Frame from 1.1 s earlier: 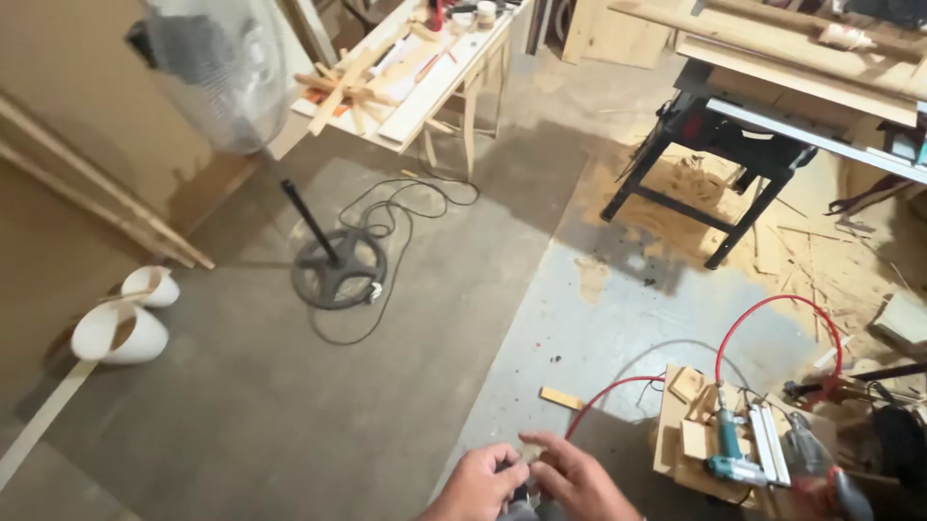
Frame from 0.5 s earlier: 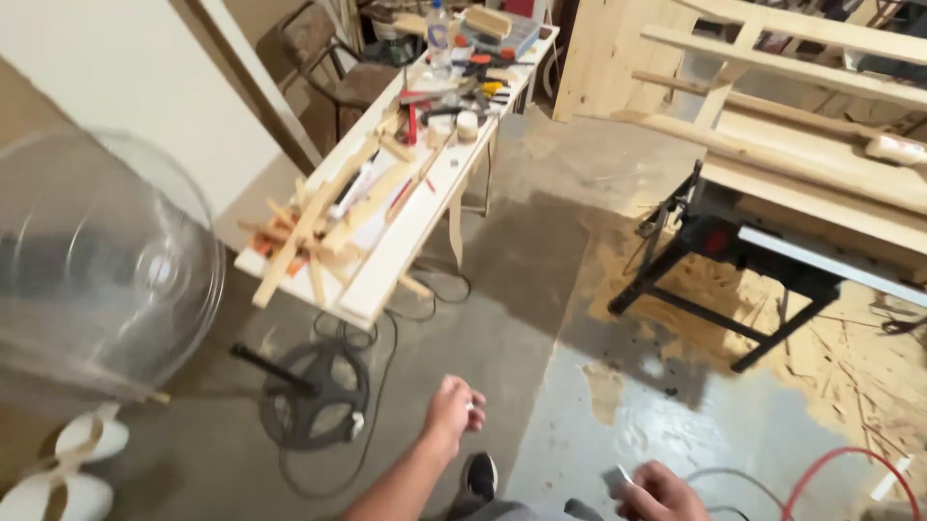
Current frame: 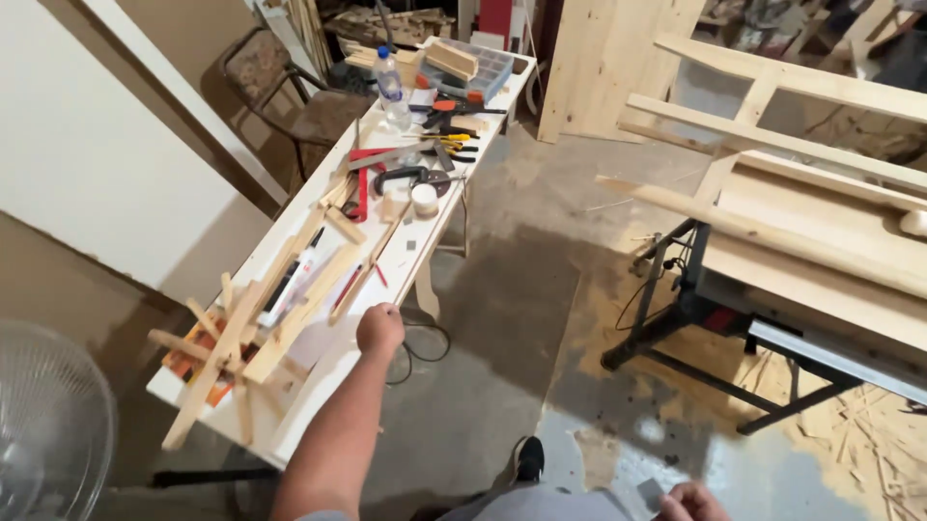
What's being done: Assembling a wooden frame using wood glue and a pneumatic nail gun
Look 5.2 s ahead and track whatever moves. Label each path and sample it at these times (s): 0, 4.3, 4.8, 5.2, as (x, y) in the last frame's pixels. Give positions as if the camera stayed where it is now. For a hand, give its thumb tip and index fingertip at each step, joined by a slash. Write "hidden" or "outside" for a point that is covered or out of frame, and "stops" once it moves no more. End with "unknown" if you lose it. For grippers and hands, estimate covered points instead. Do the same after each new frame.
red air hose: hidden (728, 381) (808, 396) (778, 373)
left hand: (390, 315)/(401, 321) (829, 423)/(816, 412) outside outside
right hand: (662, 494)/(668, 504) outside outside outside

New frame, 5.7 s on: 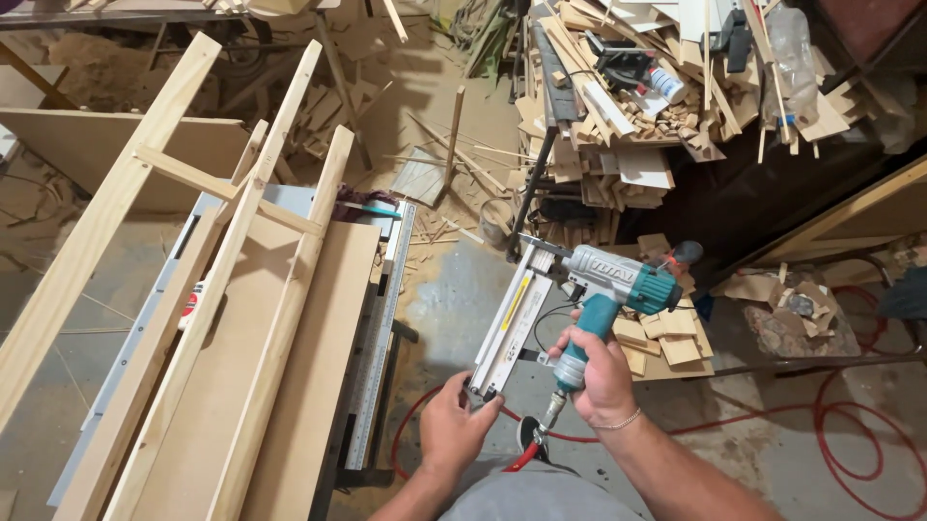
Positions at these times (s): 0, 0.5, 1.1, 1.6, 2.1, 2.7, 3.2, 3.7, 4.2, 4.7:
teal and silver pneumatic nail gun: (587, 301) (606, 303) (590, 302) (574, 301) (573, 303) (559, 326) (559, 332) (557, 340) (559, 348) (552, 350)
strip of silver brad nails: hidden hidden hidden hidden (470, 355) (511, 356) (509, 376) (508, 382) (511, 388) (504, 390)
red air hose: (403, 427) (397, 414) (387, 408) (430, 465) (448, 470) (397, 416) (397, 426) (400, 425) (401, 401) (401, 406)
left hand: (499, 399)/(481, 387) (474, 449)/(445, 421) (441, 422)/(437, 448) (418, 429)/(421, 429) (468, 344)/(463, 348) (517, 370)/(513, 367) (499, 359)/(508, 370) (497, 371)/(513, 368) (510, 376)/(514, 371) (499, 379)/(509, 374)
right hand: (573, 330)/(574, 316) (587, 329)/(594, 314) (567, 335)/(562, 337) (557, 330)/(561, 315) (544, 340)/(553, 321) (518, 364)/(525, 351) (524, 365)/(537, 354) (520, 374)/(527, 369) (519, 371)/(524, 376) (513, 375)/(516, 378)

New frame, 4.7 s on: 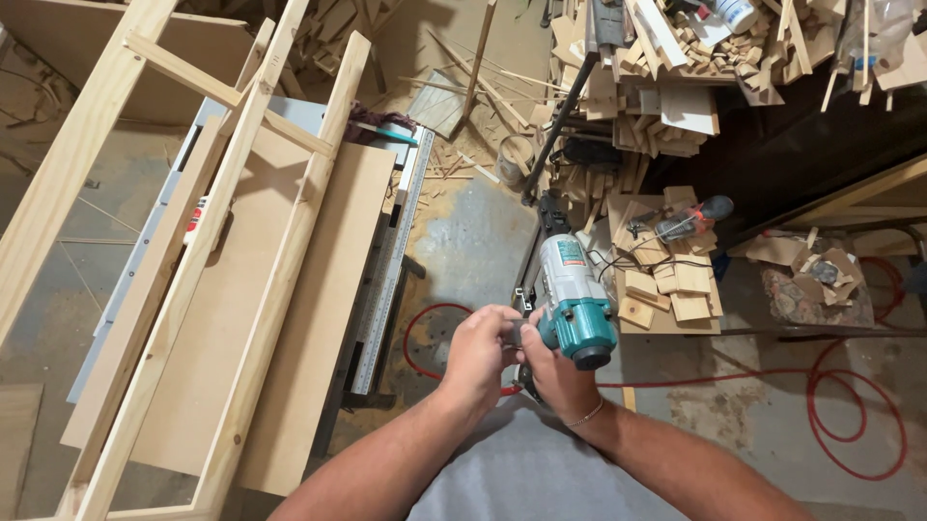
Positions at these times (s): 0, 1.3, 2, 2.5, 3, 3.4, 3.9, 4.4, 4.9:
teal and silver pneumatic nail gun: (568, 297) (584, 270) (584, 282) (590, 260) (586, 261) (599, 251) (604, 238) (559, 246) (542, 264)
strip of silver brad nails: (513, 333) (531, 300) (510, 265) (521, 268) hidden hidden hidden hidden hidden
red air hose: (407, 340) (400, 355) (428, 409) (403, 348) (389, 360) (386, 373) (389, 364) (367, 381) (342, 387)
left hand: (509, 322)/(519, 318) (517, 307)/(526, 316) (499, 273)/(509, 263) (518, 271)/(519, 268) (520, 293)/(494, 276) (516, 361)/(480, 307) (464, 392)/(453, 371) (485, 334)/(467, 330) (475, 350)/(438, 289)
right hand: (524, 319)/(527, 322) (542, 299)/(554, 285) (543, 310)/(551, 299) (557, 289)/(562, 278) (552, 289)/(558, 279) (572, 272)/(576, 262) (584, 258)/(597, 249) (538, 272)/(544, 266) (529, 293)/(518, 293)

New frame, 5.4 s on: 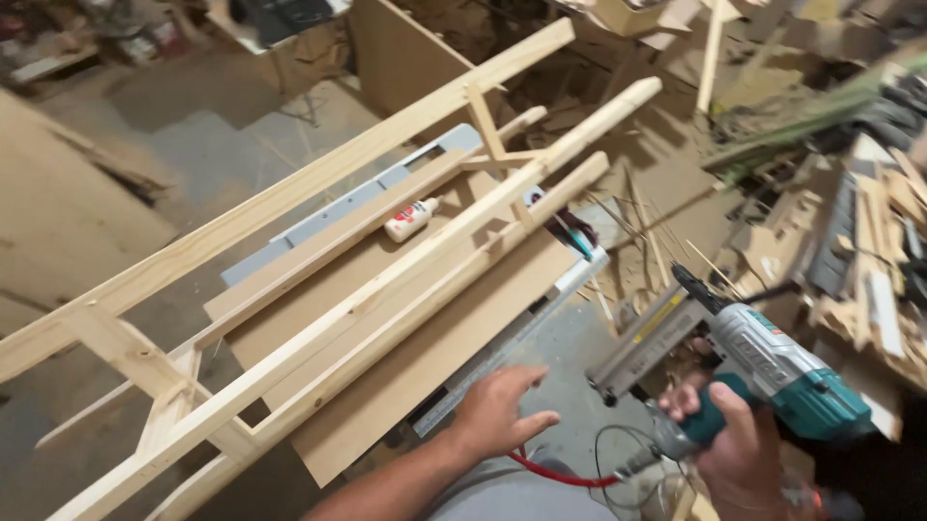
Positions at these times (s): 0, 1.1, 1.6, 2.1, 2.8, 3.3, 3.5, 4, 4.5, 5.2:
teal and silver pneumatic nail gun: (731, 373) (621, 283) (625, 296) (601, 315) (495, 328) (483, 314) (485, 318) (512, 296) stops
long pine wooden frame: (340, 275) (385, 236) (378, 247) (364, 291) (337, 293) (346, 285) (347, 287) (360, 275) (406, 247) (408, 246)
red air hose: (558, 475) hidden (515, 375) (581, 397) (605, 270) stops
left hand: (556, 418)/(545, 373) (435, 283)/(392, 294) (444, 315)/(398, 311) (442, 365)/(395, 366) (417, 375)/(382, 364) (414, 373)/(374, 371) (410, 375)/(373, 370) (454, 333)/(423, 316) (504, 254)/(482, 244) (478, 159)/(443, 151)
right hand: (716, 389)/(698, 351) (625, 306)/(626, 304) (629, 320)/(632, 330) (622, 340)/(610, 299) (513, 335)/(488, 305) (515, 328)/(485, 298) (533, 318)/(499, 299) (596, 272)/(575, 278) (544, 116)/(542, 84) (540, 120)/(546, 90)

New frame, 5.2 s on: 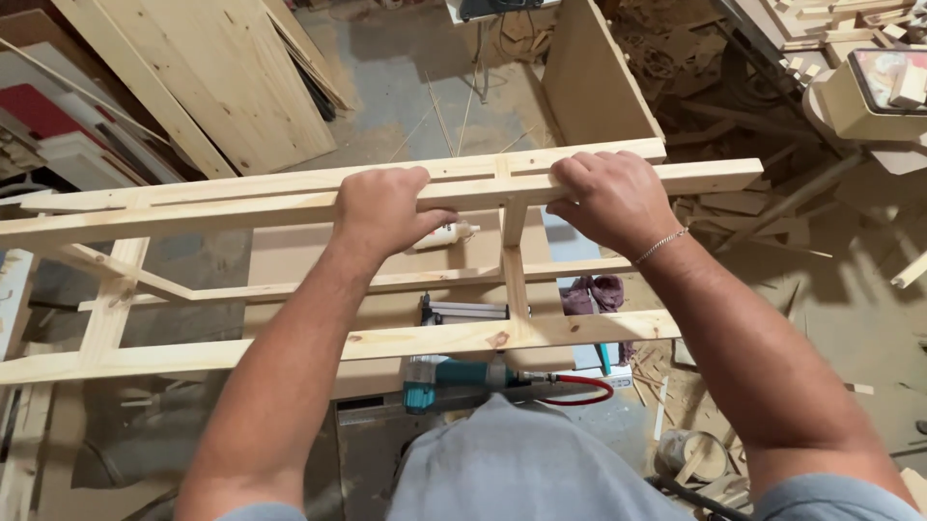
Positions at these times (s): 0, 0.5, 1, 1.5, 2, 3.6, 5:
teal and silver pneumatic nail gun: (452, 369) (452, 369) (452, 369) (452, 369) (438, 375) (715, 106) (610, 108)
long pine wooden frame: (348, 268) (348, 268) (350, 266) (340, 280) (325, 273) (314, 283) (322, 276)
red air hose: (601, 391) (601, 391) (601, 391) (601, 391) (601, 391) (765, 433) (769, 350)
left hand: (449, 221)/(417, 197) (503, 211)/(480, 192) (506, 214)/(482, 194) (498, 216)/(480, 201) (505, 209)/(503, 196) (512, 222)/(481, 209) (512, 211)/(479, 210)
right hand: (553, 208)/(568, 181) (534, 206)/(558, 184) (536, 210)/(560, 188) (520, 246)/(522, 181) (426, 395)/(436, 381) (683, 159)/(697, 138) (611, 129)/(672, 138)

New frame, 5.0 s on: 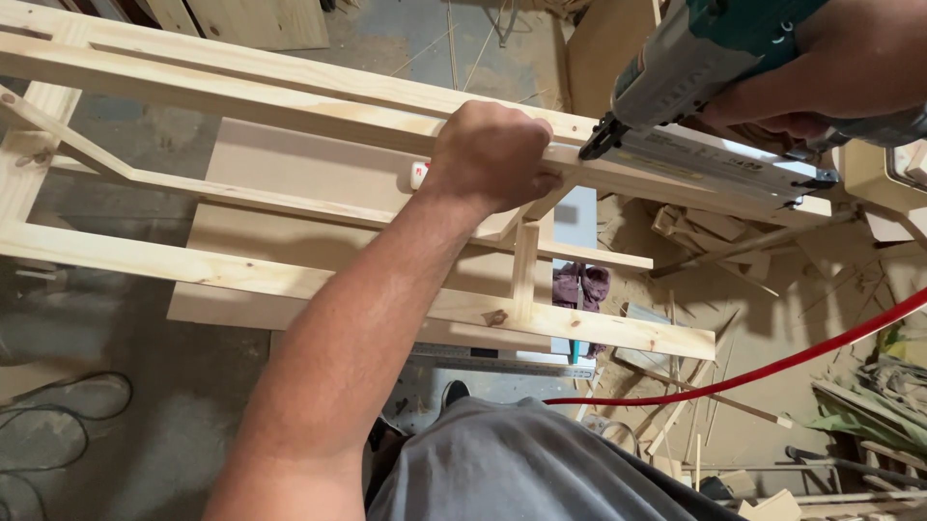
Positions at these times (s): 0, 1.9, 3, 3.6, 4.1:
teal and silver pneumatic nail gun: (710, 87) hidden (716, 98) (735, 330) (615, 410)
long pine wooden frame: (319, 188) (311, 192) (316, 185) (336, 175) (360, 178)
red air hose: (753, 376) hidden (762, 353) (767, 463) hidden
left hand: (552, 173)/(518, 161) (554, 145)/(534, 154) (547, 149)/(524, 155) (565, 171)/(518, 154) (541, 242)/(511, 213)

